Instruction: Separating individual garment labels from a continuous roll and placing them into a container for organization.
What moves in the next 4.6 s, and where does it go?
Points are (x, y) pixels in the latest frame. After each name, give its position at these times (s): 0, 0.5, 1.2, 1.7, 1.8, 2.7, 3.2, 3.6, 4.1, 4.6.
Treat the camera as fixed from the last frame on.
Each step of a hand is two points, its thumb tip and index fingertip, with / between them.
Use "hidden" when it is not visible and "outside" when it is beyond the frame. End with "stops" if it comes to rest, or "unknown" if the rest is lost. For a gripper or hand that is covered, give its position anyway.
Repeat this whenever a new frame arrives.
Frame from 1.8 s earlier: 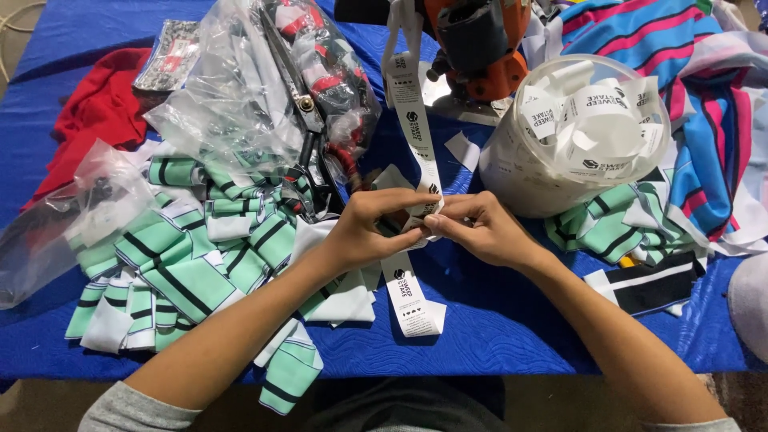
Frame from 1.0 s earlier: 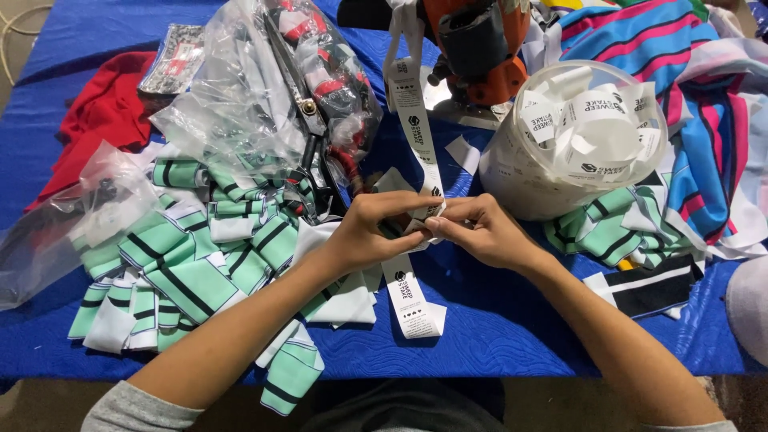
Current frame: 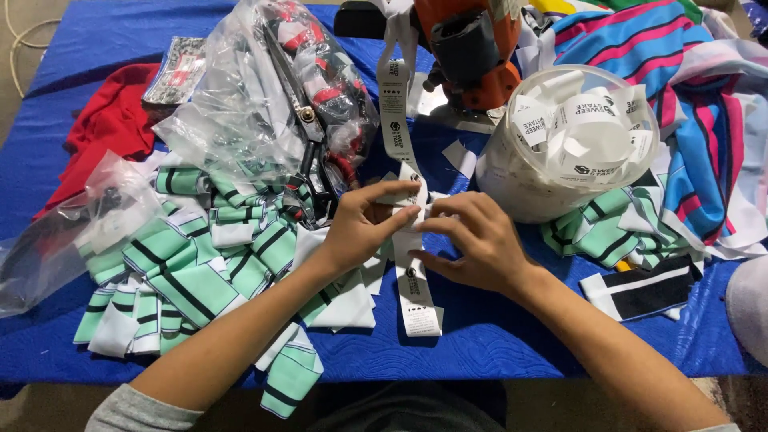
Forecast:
white printed garment label: hidden hidden (430, 207) (430, 198) (435, 202) (429, 210) (428, 209) (441, 207) (422, 237) (584, 128)
left hand: (417, 210)/(420, 181) (415, 212)/(427, 184) (424, 222)/(428, 216) (428, 218)/(422, 202) (423, 218)/(422, 215) (427, 224)/(416, 228) (419, 222)/(408, 223) (420, 224)/(404, 230) (429, 232)/(423, 224) (409, 194)/(422, 205)
right hand: (414, 244)/(417, 225) (422, 222)/(418, 218) (453, 194)/(446, 194) (454, 194)/(446, 207) (464, 191)/(448, 212) (454, 190)/(449, 207) (449, 201)/(451, 199) (452, 240)/(446, 194) (439, 231)/(437, 218) (606, 130)/(613, 126)

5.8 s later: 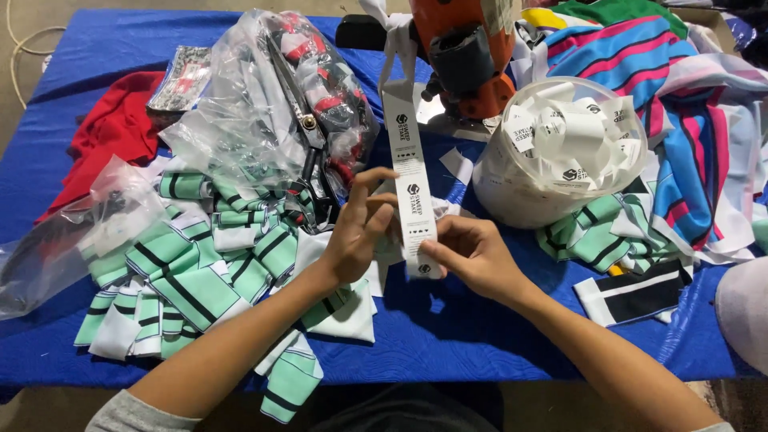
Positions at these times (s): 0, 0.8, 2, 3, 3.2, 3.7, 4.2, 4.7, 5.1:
left hand: (388, 210)/(400, 179) (406, 220)/(411, 190) (417, 235)/(427, 197) (425, 253)/(439, 216) stops
right hand: (422, 247)/(424, 251) (437, 215)/(434, 236) (437, 220)/(423, 221) (432, 244)/(418, 241) (430, 244)/(419, 247) (432, 243)/(423, 248) (432, 242)/(422, 246) (433, 244)/(428, 253) (431, 243)/(424, 254)

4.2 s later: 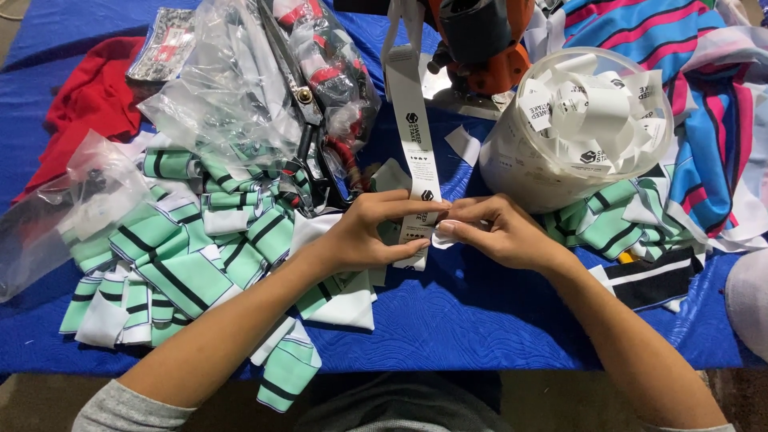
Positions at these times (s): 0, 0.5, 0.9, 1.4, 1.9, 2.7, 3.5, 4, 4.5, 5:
right hand: (437, 228)/(426, 232) (438, 230)/(433, 239) (436, 229)/(428, 240) (435, 232)/(431, 246) (435, 231)/(432, 248) (432, 230)/(434, 250) (430, 231)/(437, 251) (429, 230)/(431, 246) (427, 228)/(438, 250) (431, 227)/(434, 242)

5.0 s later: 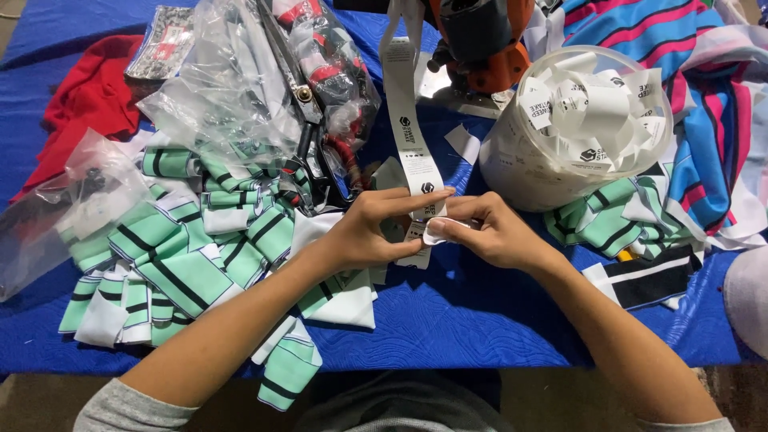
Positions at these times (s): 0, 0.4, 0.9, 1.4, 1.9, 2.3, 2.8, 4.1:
white printed garment label: hidden hidden hidden hidden (412, 194) (424, 195) (419, 187) (607, 99)
left hand: (427, 241)/(448, 190) (429, 240)/(445, 183) (432, 238)/(444, 179) (420, 200)/(426, 164) (427, 204)/(426, 168) (429, 208)/(436, 179) (415, 191)/(428, 160) (417, 198)/(415, 160)
right hand: (432, 225)/(434, 240) (433, 219)/(428, 228) (432, 218)/(424, 226) (439, 195)/(437, 163) (428, 215)/(427, 202) (436, 207)/(433, 202) (436, 199)/(431, 191) (495, 201)/(491, 172)

